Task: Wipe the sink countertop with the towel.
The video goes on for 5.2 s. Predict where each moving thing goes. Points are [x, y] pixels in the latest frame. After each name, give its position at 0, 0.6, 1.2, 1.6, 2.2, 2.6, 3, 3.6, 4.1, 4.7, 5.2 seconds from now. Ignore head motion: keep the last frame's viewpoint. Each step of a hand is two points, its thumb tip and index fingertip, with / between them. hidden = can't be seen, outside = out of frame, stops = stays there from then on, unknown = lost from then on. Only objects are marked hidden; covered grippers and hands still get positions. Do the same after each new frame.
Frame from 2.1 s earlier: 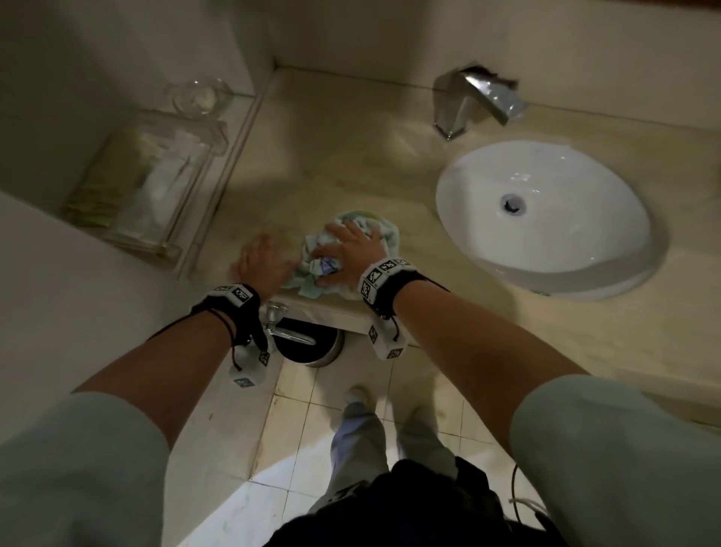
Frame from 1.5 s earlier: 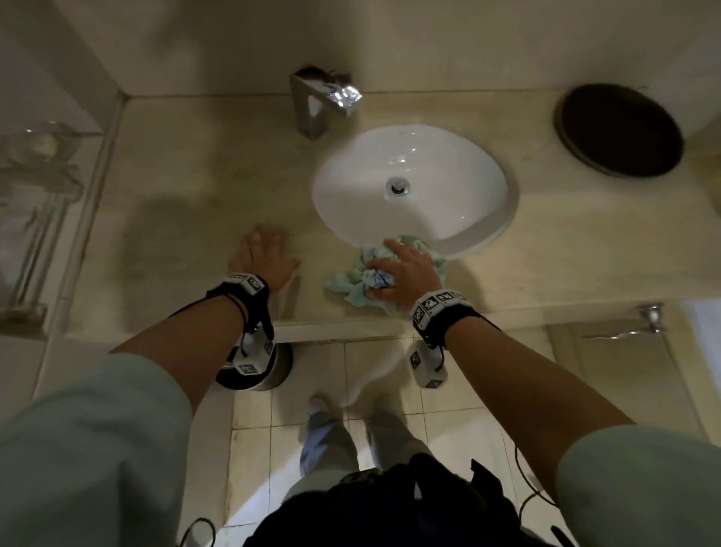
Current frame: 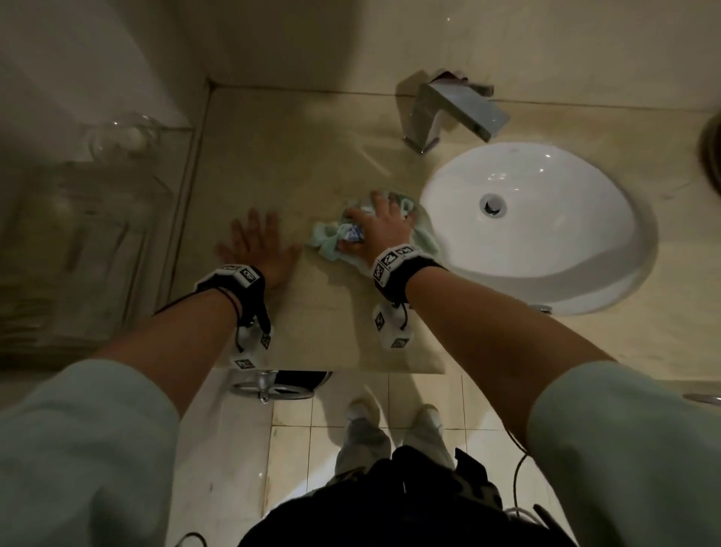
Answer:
light green towel: [366, 233] [352, 182] [351, 202] [359, 254] [405, 313] [408, 324] [378, 277] [275, 248] [254, 302] [395, 325] [558, 348]
left hand: [302, 244]/[272, 214] [302, 247]/[273, 215] [303, 247]/[273, 216] [303, 245]/[273, 216] [306, 291]/[288, 256] [309, 328]/[279, 307] [267, 346]/[251, 305] [198, 358]/[185, 320] [202, 355]/[196, 322] [311, 332]/[305, 297] [424, 337]/[412, 299]
right hand: [338, 246]/[349, 211] [324, 196]/[336, 166] [328, 220]/[337, 187] [341, 274]/[344, 238] [384, 335]/[382, 295] [392, 347]/[388, 305] [349, 291]/[362, 257] [240, 265]/[254, 235] [231, 348]/[219, 309] [378, 353]/[368, 314] [531, 369]/[535, 328]

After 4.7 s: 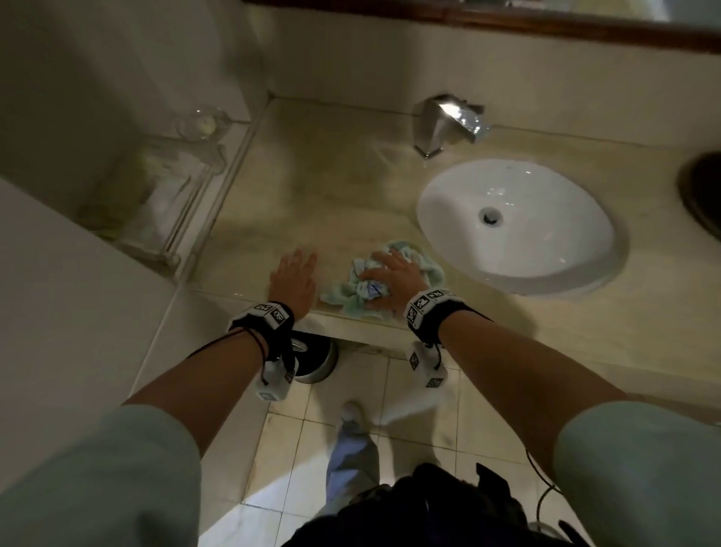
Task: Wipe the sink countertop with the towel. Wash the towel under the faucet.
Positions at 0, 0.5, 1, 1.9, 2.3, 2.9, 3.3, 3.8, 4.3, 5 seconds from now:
light green towel: [381, 283] [522, 322] [602, 339] [625, 290] [638, 263] [562, 229] [521, 203] [467, 212] [462, 210] [458, 214]
left hand: [310, 278]/[310, 250] [403, 295]/[398, 265] [455, 295]/[446, 262] [442, 257]/[423, 221] [433, 200]/[412, 175] [458, 196]/[458, 198] [512, 207]/[499, 185] [467, 185]/[454, 182] [454, 182]/[442, 177] [453, 178]/[445, 171]
right hand: [363, 303]/[359, 273] [496, 337]/[504, 304] [573, 345]/[587, 317] [598, 290]/[611, 271] [611, 259]/[629, 252] [562, 217]/[567, 222] [518, 186]/[526, 193] [498, 165]/[495, 168] [474, 107]/[469, 111] [472, 107]/[464, 114]

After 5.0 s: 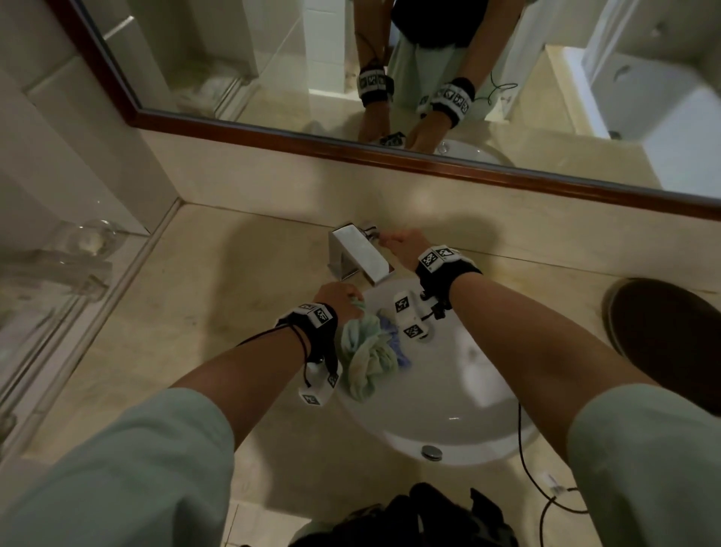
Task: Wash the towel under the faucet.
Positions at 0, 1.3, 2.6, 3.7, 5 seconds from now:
light green towel: [371, 352] [396, 314] [430, 300] [384, 350] [382, 344]
left hand: [364, 312]/[359, 300] [386, 324]/[359, 294] [395, 296]/[389, 296] [383, 321]/[355, 299] [393, 357]/[378, 324]
right hand: [381, 242]/[377, 244] [399, 269]/[398, 272] [486, 231]/[493, 240] [398, 346]/[401, 323] [381, 361]/[394, 324]

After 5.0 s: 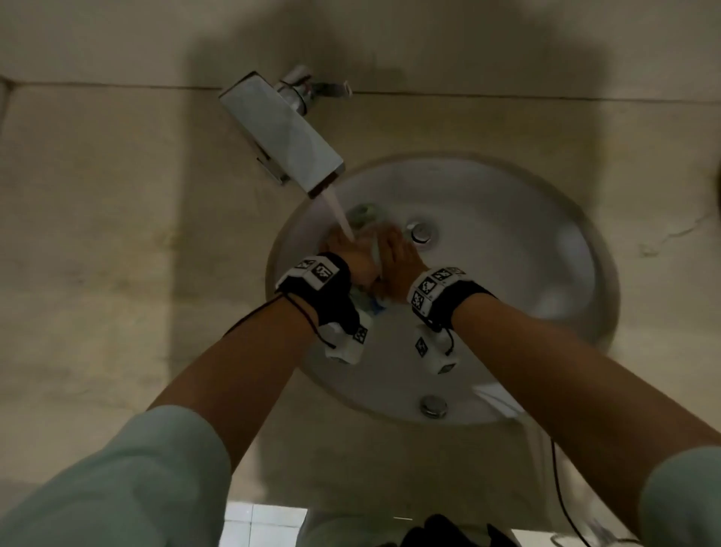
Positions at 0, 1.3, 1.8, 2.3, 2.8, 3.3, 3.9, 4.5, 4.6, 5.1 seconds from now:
light green towel: [367, 262] [349, 288] [368, 286] [367, 301] [370, 288] [363, 271] [388, 233] [370, 271] [368, 270] [366, 258]
left hand: [382, 280]/[360, 234] [344, 243]/[344, 224] [369, 278]/[356, 219] [393, 280]/[374, 226] [362, 277]/[355, 255] [355, 269]/[355, 235] [375, 293]/[378, 253] [375, 259]/[360, 239] [378, 255]/[358, 236] [366, 225]/[360, 225]
right hand: [367, 285]/[382, 231] [363, 240]/[341, 225] [353, 287]/[366, 214] [352, 278]/[369, 223] [361, 284]/[365, 224] [366, 261]/[369, 235] [419, 178]/[425, 171] [418, 239]/[414, 250] [408, 245]/[410, 255] [373, 259]/[383, 226]

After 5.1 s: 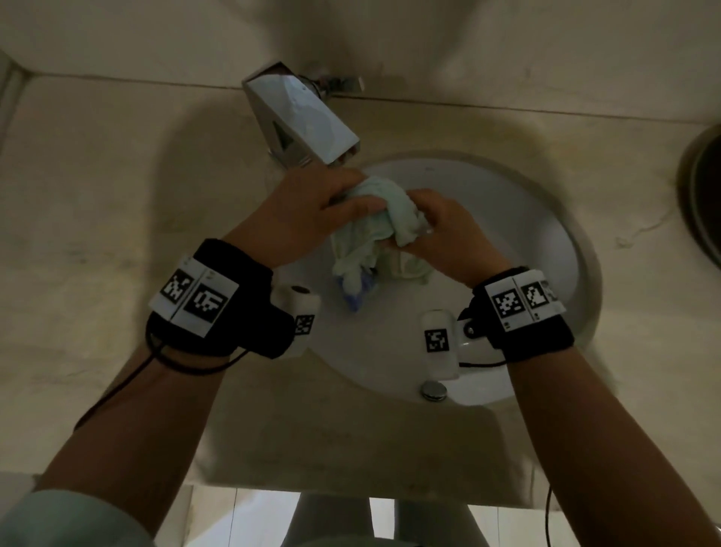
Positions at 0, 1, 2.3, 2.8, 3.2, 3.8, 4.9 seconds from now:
light green towel: [376, 235] [370, 252] [360, 301] [364, 297] [362, 276] [392, 223] [389, 179]
left hand: [382, 195]/[372, 202] [354, 223]/[338, 232] [375, 269]/[362, 227] [374, 257]/[356, 233] [372, 252]/[358, 240] [380, 228]/[383, 217] [404, 212]/[399, 175]
right hand: [381, 238]/[389, 211] [371, 231]/[383, 219] [338, 287]/[371, 232] [351, 283]/[375, 230] [367, 250]/[385, 255] [419, 157]/[416, 166] [408, 130]/[424, 130]

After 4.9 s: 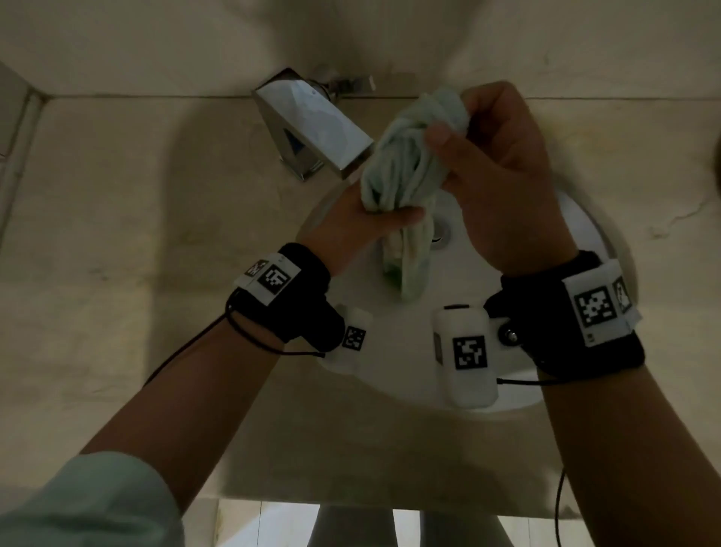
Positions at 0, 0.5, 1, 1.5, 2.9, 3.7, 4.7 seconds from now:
light green towel: [406, 180] [385, 254] [396, 250] [386, 257] [396, 229] [387, 227] [376, 238]
left hand: [422, 214]/[415, 175] [368, 241]/[362, 236] [387, 300]/[389, 225] [384, 293]/[391, 215] [382, 215]/[390, 213] [378, 227]/[393, 211] [381, 275]/[362, 236]
right hand: [426, 129]/[443, 128] [402, 261]/[403, 219] [373, 273]/[397, 226] [367, 284]/[392, 221] [385, 205]/[406, 196] [398, 258]/[409, 194] [351, 303]/[370, 233]

